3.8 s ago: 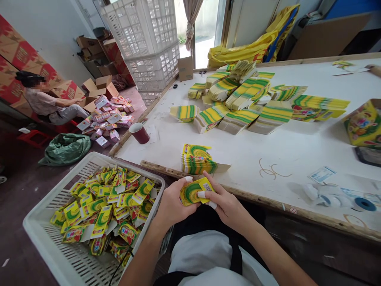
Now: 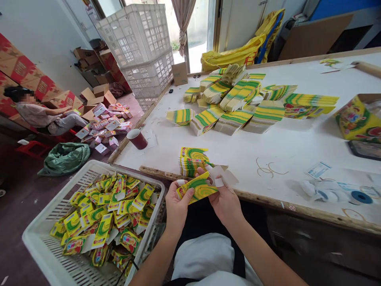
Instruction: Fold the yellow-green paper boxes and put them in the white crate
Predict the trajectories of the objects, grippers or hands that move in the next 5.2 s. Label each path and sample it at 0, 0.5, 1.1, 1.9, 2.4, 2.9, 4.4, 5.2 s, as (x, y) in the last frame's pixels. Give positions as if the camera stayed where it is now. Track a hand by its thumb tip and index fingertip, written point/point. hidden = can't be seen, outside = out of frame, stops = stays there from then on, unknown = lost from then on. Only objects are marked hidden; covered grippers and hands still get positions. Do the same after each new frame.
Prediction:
right hand: (218, 172)/(207, 163) (199, 188)/(205, 163) (203, 187)/(199, 165) (221, 171)/(202, 167) (215, 186)/(213, 186) (215, 183)/(211, 185) (203, 198)/(202, 195) (202, 196)/(202, 197)

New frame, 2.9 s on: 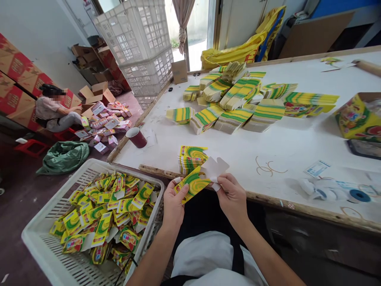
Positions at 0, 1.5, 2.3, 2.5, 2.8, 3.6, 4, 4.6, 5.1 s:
yellow-green paper box: (193, 184) (193, 189) (191, 189) (191, 188) (193, 187) (201, 189) (202, 191) (153, 179) (141, 202)
left hand: (190, 184)/(182, 179) (193, 187)/(184, 181) (190, 186)/(182, 181) (190, 186)/(183, 180) (191, 185)/(183, 180) (203, 206)/(192, 181) (201, 202)/(196, 184) (158, 189)/(150, 176) (190, 195)/(181, 175)
right hand: (215, 182)/(211, 184) (203, 196)/(201, 193) (201, 194)/(202, 196) (202, 192)/(199, 185) (202, 191)/(201, 169) (203, 197)/(205, 173) (201, 196)/(204, 174) (206, 173)/(208, 160) (208, 166)/(206, 154)

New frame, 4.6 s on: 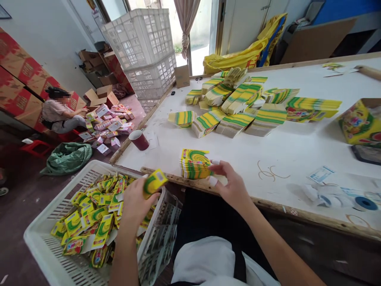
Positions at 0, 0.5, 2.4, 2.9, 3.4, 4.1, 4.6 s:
yellow-green paper box: (154, 183) (144, 205) stops
yellow-green paper box: (196, 157) (195, 161) hidden (201, 193) (200, 192) (206, 200) (206, 201)
left hand: (159, 193)/(151, 179) (190, 200)/(182, 179) unknown
right hand: (206, 177)/(209, 164) (209, 170)/(207, 159) unknown

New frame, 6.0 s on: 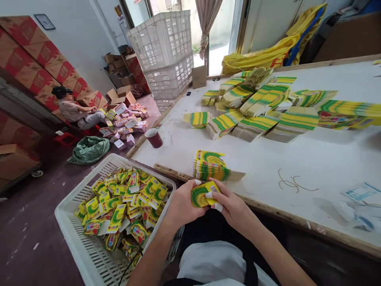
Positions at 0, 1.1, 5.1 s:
yellow-green paper box: (204, 194) hidden (149, 190)
yellow-green paper box: (210, 158) (209, 159) (213, 192)
left hand: (210, 206)/(203, 188) (173, 181)/(162, 169) (211, 207)/(207, 196)
right hand: (214, 201)/(206, 197) (224, 167)/(221, 160) unknown

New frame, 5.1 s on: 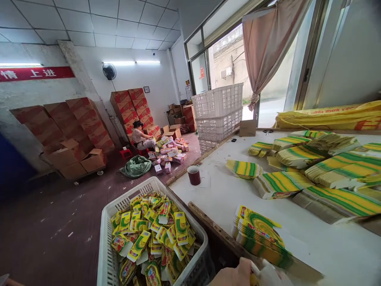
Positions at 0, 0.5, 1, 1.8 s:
yellow-green paper box: (262, 276) (254, 283) (258, 284) hidden
left hand: outside/(251, 277) outside/(247, 271) outside/(255, 275) (224, 268)/(220, 245)

